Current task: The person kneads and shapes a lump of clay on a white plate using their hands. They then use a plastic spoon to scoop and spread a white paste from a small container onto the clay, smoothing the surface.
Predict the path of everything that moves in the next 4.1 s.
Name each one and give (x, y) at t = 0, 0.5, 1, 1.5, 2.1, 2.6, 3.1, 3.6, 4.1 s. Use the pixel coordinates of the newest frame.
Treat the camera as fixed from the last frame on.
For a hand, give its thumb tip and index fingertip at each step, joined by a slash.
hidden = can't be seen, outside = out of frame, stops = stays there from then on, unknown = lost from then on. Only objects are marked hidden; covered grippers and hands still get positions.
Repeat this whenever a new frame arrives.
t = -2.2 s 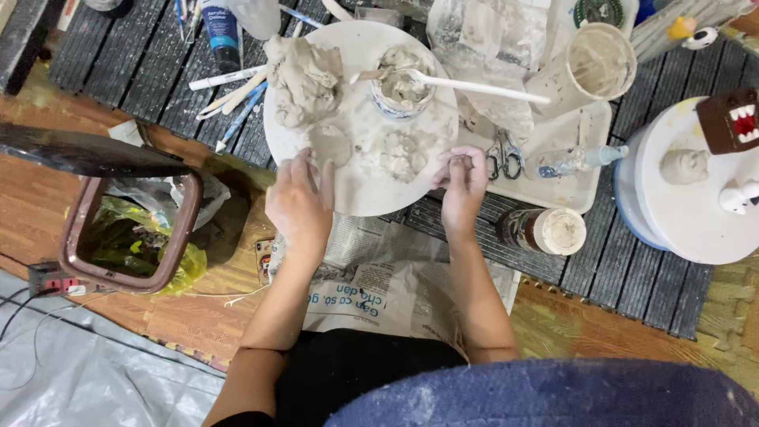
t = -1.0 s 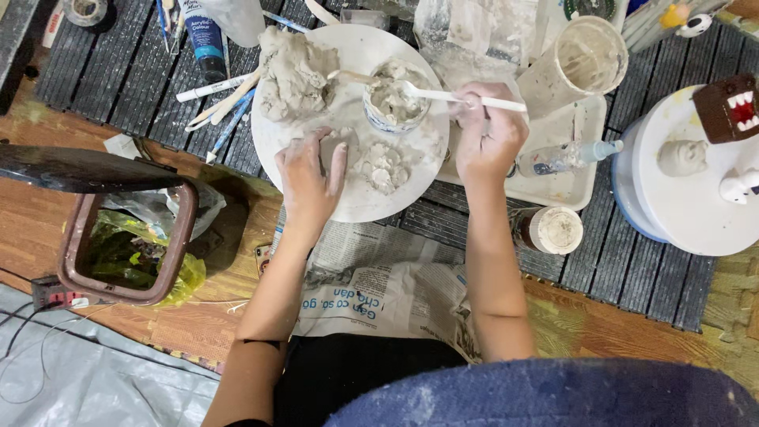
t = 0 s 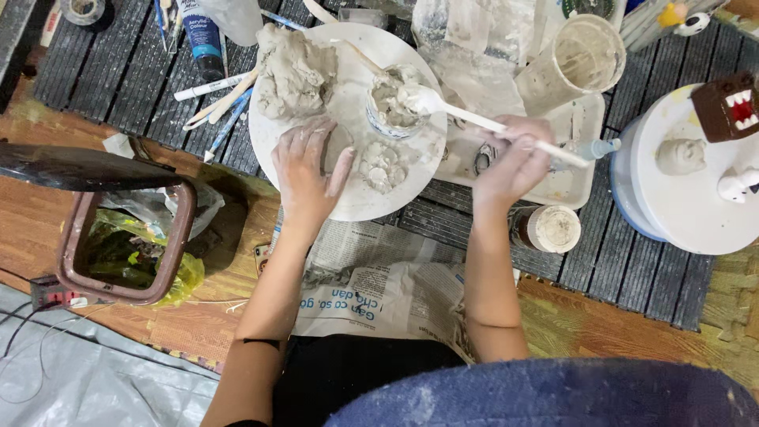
long white plastic spoon: (489, 125) (439, 174) (296, 120) (284, 144) (306, 153) (293, 145) (286, 147) (284, 155) (277, 163)
clay-smeared wooden sculpting tool: (363, 59) (363, 59) (363, 59) (449, 49) (396, 196) (429, 194) (447, 183) (445, 188) (437, 178)
left hand: (351, 152)/(331, 124) (391, 184)/(390, 163) (329, 137)/(322, 132) (299, 144)/(289, 138) (333, 145)/(319, 144) (316, 143)/(297, 135) (305, 143)/(287, 136) (295, 151)/(284, 143) (288, 160)/(279, 154)
right hand: (532, 131)/(510, 128) (462, 168)/(454, 168) (399, 66)/(406, 30) (461, 37)/(449, 32) (413, 225)/(418, 224) (445, 210)/(444, 206) (466, 187)/(461, 181) (457, 200)/(457, 195) (461, 192)/(453, 186)

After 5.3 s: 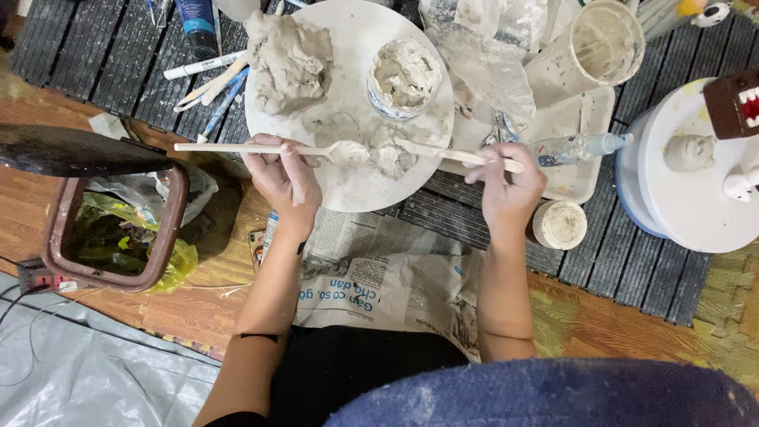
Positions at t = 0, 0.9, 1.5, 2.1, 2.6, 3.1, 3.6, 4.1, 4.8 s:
long white plastic spoon: (275, 149) (277, 147) (274, 145) (274, 146) (276, 142) (270, 142) (269, 92) (374, 20) (378, 35)
clay-smeared wooden sculpting tool: (458, 155) (454, 161) (414, 191) (430, 173) (424, 174) (481, 153) (451, 80) (460, 95) (460, 95)
left hand: (284, 146)/(275, 140) (287, 143)/(279, 138) (284, 142)/(273, 135) (285, 141)/(275, 134) (286, 139)/(277, 133) (281, 138)/(273, 132) (295, 92)/(280, 86) (393, 42)/(367, 27) (333, 140)/(320, 132)
right hand: (492, 151)/(487, 150) (492, 165)/(478, 165) (421, 212)/(419, 206) (446, 197)/(439, 191) (441, 199)/(431, 192) (522, 173)/(496, 161) (469, 72)/(466, 77) (453, 134)/(462, 116) (433, 178)/(442, 154)

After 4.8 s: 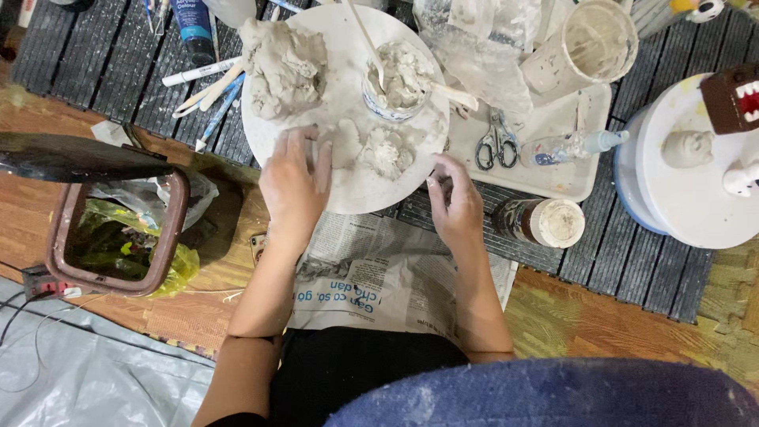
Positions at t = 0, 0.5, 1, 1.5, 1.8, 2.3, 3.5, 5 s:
flat piece of clay: (342, 144) (368, 139) (393, 149) hidden hidden hidden hidden hidden
left hand: (329, 143)/(315, 135) (368, 152)/(353, 137) (397, 176)/(386, 153) (407, 191)/(397, 158) (395, 185)/(361, 123) (388, 208)/(376, 172) (385, 205)/(376, 181) (358, 218)/(362, 181)
right hand: (429, 180)/(438, 156) (420, 183)/(438, 149) (419, 183)/(435, 151) (418, 181)/(428, 153) (393, 175)/(406, 141) (404, 181)/(410, 164) (407, 192)/(406, 177) (401, 197)/(393, 178)

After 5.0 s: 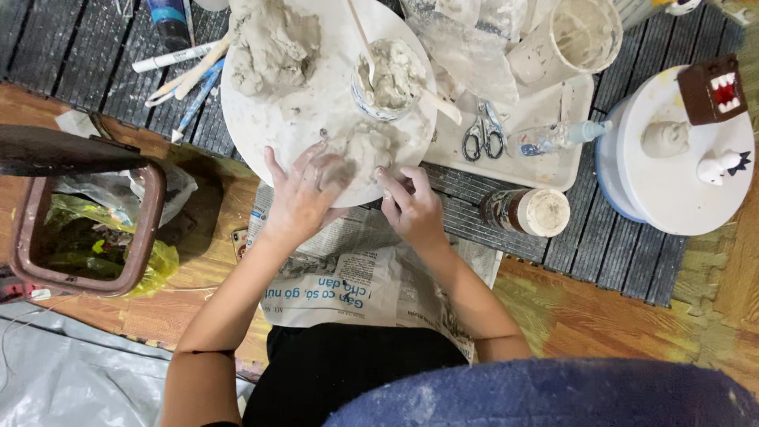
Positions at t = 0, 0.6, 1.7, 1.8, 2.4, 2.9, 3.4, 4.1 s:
long white plastic spoon: (361, 33) (361, 33) (361, 33) (361, 33) (243, 39) (65, 70) (183, 31) (183, 24)
clay-smeared wooden sculpting tool: (438, 103) (438, 103) (438, 103) (438, 103) (316, 126) (224, 144) (276, 109) (263, 100)
small container of white paste: (388, 78) (388, 78) (388, 78) (388, 78) (292, 110) (192, 122) (240, 84) (227, 77)
small lump of clay: (365, 149) (359, 151) (340, 158) (341, 152) (328, 156) (317, 159) (311, 157) (307, 154)
left hand: (344, 214)/(347, 176) (337, 198)/(342, 184) (340, 169)/(312, 116) (359, 158)/(316, 86) (336, 152)/(255, 62) (258, 135)/(147, 105) (289, 107)/(191, 59) (289, 109)/(190, 45)
right hand: (387, 192)/(379, 173) (386, 191)/(379, 169) (366, 196)/(360, 167) (359, 201)/(357, 168) (363, 193)/(358, 160) (363, 182)/(338, 161) (362, 182)/(340, 145) (365, 166)/(346, 147)

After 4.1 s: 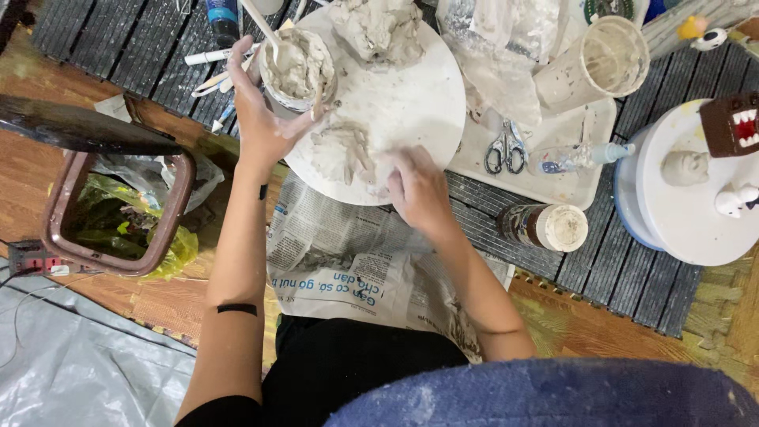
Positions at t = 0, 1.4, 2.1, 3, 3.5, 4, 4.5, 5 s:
long white plastic spoon: (259, 20) (253, 27) (228, 32) (143, 68) (156, 74) (154, 77) (158, 89) (199, 149)
clay-smeared wooden sculpting tool: (318, 95) (324, 108) (325, 111) (293, 151) (296, 150) (298, 154) (302, 153) (333, 184)
small container of white paste: (296, 70) (300, 79) (292, 87) (258, 123) (257, 125) (257, 127) (261, 136) (286, 163)
small lump of clay: (340, 153) (344, 160) (349, 160) (382, 154) (377, 155) (377, 158) (383, 160) (401, 138)
left hand: (331, 108)/(250, 42) (332, 113)/(254, 57) (327, 119)/(246, 74) (302, 146)/(207, 114) (302, 154)/(206, 122) (303, 152)/(210, 123) (308, 156)/(211, 130) (325, 179)/(238, 159)
right hand: (393, 170)/(379, 150) (375, 164)/(365, 144) (393, 180)/(379, 161) (379, 168)/(386, 155) (381, 149)/(374, 146) (393, 159)/(391, 152) (395, 145)/(387, 141) (384, 181)/(384, 159)

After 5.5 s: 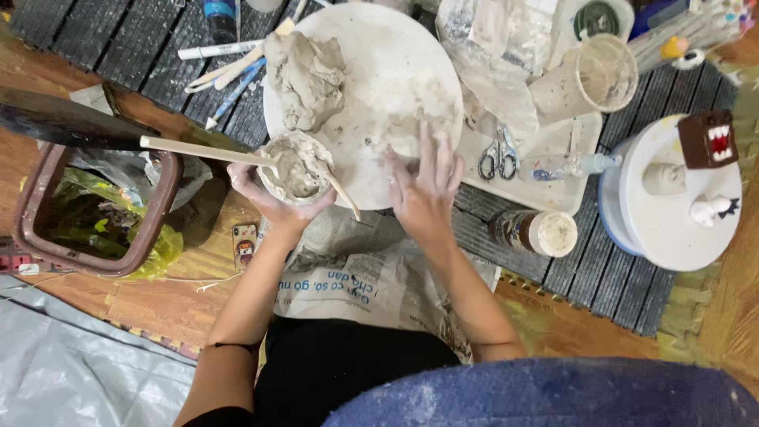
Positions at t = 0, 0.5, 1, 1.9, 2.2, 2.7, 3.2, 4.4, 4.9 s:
long white plastic spoon: (211, 153) (220, 158) (226, 163) (433, 31) (424, 10) (384, 29) stops
clay-smeared wooden sculpting tool: (343, 193) (346, 197) (349, 200) (493, 121) (484, 50) (437, 100) stops
small container of white paste: (295, 168) (302, 173) (304, 177) (441, 92) (427, 44) (402, 72) (396, 83) stops
small lump of clay: (404, 140) (408, 143) (408, 142) (404, 148) (402, 150) (390, 167) (390, 167) (383, 175) (384, 167)
clean wooden spatula tool: (249, 59) (249, 59) (249, 59) (249, 59) (249, 59) (249, 59) (257, 68) (186, 84) (441, 213)
left hand: (332, 187)/(248, 163) (335, 187)/(259, 168) (340, 193)/(266, 172) (464, 133)/(397, 50) (448, 76)/(401, 4) (420, 111)/(367, 29) (242, 100)/(232, 85) (181, 125)/(182, 124) (387, 225)/(386, 215)
right hand: (391, 178)/(380, 152) (392, 175)/(389, 146) (393, 184)/(395, 154) (403, 146)/(408, 117) (390, 157)/(411, 126) (381, 182)/(399, 143) (389, 182)/(404, 147) (387, 189)/(395, 158) (441, 202)/(423, 204)

